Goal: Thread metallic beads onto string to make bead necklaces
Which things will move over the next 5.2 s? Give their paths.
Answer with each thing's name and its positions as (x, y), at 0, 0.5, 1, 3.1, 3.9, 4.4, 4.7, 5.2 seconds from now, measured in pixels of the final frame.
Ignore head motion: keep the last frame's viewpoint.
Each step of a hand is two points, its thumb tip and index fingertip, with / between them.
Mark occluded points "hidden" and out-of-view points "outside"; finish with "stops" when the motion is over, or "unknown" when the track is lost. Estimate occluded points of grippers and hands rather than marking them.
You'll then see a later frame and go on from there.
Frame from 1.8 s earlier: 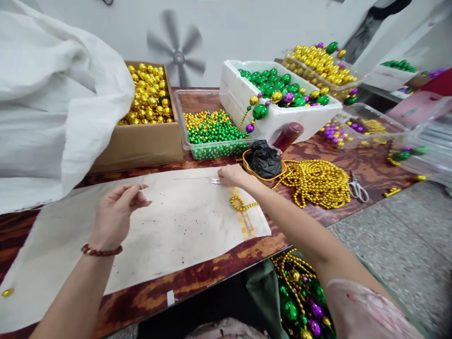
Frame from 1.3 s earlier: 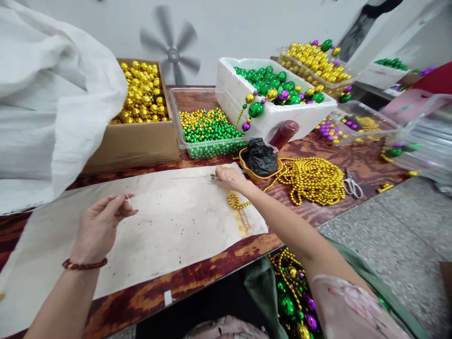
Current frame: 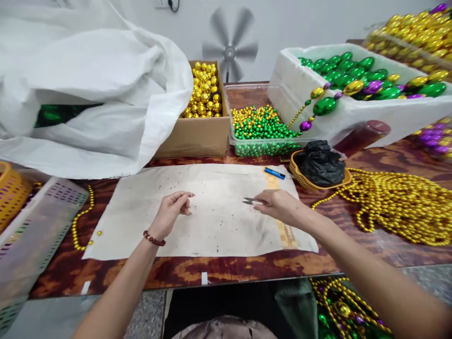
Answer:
pink thread snips: (252, 201) (212, 204) (202, 206) (251, 190) stops
long beading needle: hidden hidden hidden (231, 168) (241, 163) (228, 206) (220, 233) (217, 243)
thin white string: (191, 198) (195, 204) (188, 205) hidden hidden (240, 227) (231, 229) (223, 238)
left hand: (193, 195)/(195, 197) (195, 200)/(199, 199) (190, 202)/(192, 195) (184, 219)/(190, 217) (239, 169)/(240, 171) (234, 201)/(236, 197) (226, 233)/(228, 226) (220, 246)/(222, 238)
right hand: (256, 205)/(257, 209) (215, 209)/(216, 210) (202, 211)/(204, 214) (182, 205)/(181, 204) (236, 230)/(232, 235) (243, 225)/(241, 231) (236, 232)/(235, 238) (228, 243)/(226, 250)

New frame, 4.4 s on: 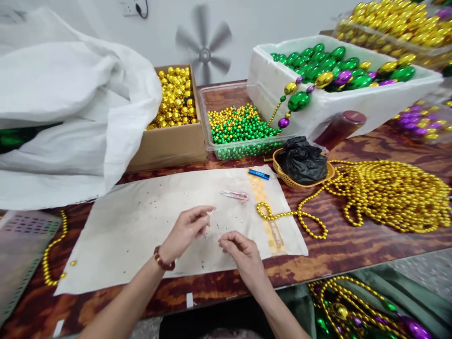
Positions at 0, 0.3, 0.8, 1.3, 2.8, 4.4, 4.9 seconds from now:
long beading needle: (208, 218) (197, 251) (192, 266) (193, 267) (188, 298) (145, 235) (145, 235)
thin white string: (220, 241) (208, 246) (199, 258) (200, 259) (215, 309) hidden hidden
left hand: (211, 213)/(215, 207) (202, 252)/(207, 241) (194, 268)/(200, 257) (196, 267)/(202, 257) (181, 296)/(196, 288) outside outside
right hand: (222, 239)/(221, 246) (213, 250)/(212, 256) (205, 263)/(202, 271) (206, 262)/(203, 270) (234, 296)/(233, 275) unknown

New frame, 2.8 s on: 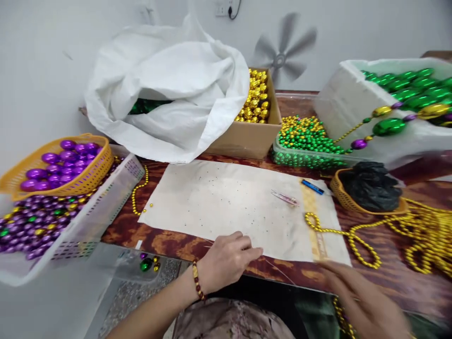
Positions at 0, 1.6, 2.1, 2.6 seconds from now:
long beading needle: (260, 255) (221, 200) (221, 200) hidden
left hand: (249, 253)/(259, 252) (63, 189)/(61, 185) (89, 184)/(92, 176) (89, 181)/(92, 179)

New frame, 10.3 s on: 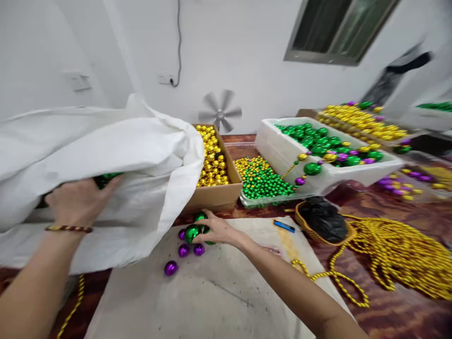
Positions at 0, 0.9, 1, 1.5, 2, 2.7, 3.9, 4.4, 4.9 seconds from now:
long beading needle: (233, 293) (233, 293) (233, 293) (233, 293) (233, 293) (233, 293) (233, 293) (233, 293) (238, 304)
handful of large green beads: (197, 229) (191, 237) (191, 235) (192, 243) stops
handful of large green beads: hidden (162, 242) (162, 241) (161, 247) (160, 253) stops
handful of large gold beads: hidden hidden hidden hidden hidden (206, 178) (227, 224) (213, 224) (210, 231)
left hand: (116, 174)/(92, 169) (167, 242)/(156, 236) (167, 242)/(157, 233) (218, 194)/(223, 189) (204, 181)/(200, 174) (203, 186)/(202, 182) (226, 228)/(224, 219) (217, 239)/(214, 226) (192, 324)/(193, 310)
right hand: (192, 246)/(192, 227) (185, 241)/(185, 221) (184, 240)/(184, 219) (224, 176)/(223, 180) (209, 171)/(207, 167) (212, 182)/(204, 175) (228, 230)/(223, 225) (220, 225)/(211, 218) (245, 297)/(241, 298)

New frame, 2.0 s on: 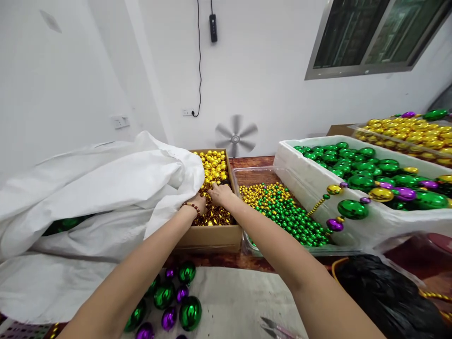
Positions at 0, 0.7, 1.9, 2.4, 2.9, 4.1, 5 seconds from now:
handful of large gold beads: hidden (209, 208) (223, 277) (210, 270) (205, 280) stops
left hand: (205, 212)/(203, 203) (204, 218)/(204, 212) (217, 286)/(217, 271) (210, 296)/(210, 275) outside outside outside/(177, 331)
right hand: (212, 201)/(211, 196) (215, 214)/(208, 204) (226, 285)/(221, 275) (218, 274)/(210, 261) outside unknown

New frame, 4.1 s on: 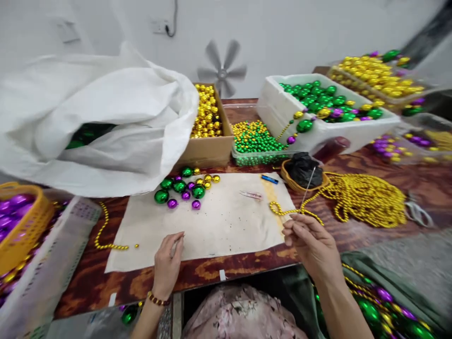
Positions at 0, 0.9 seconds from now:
long beading needle: (308, 188) (254, 223)
left hand: (183, 240)/(186, 236) (203, 204)/(194, 200)
right hand: (297, 224)/(295, 217) (266, 243)/(259, 246)

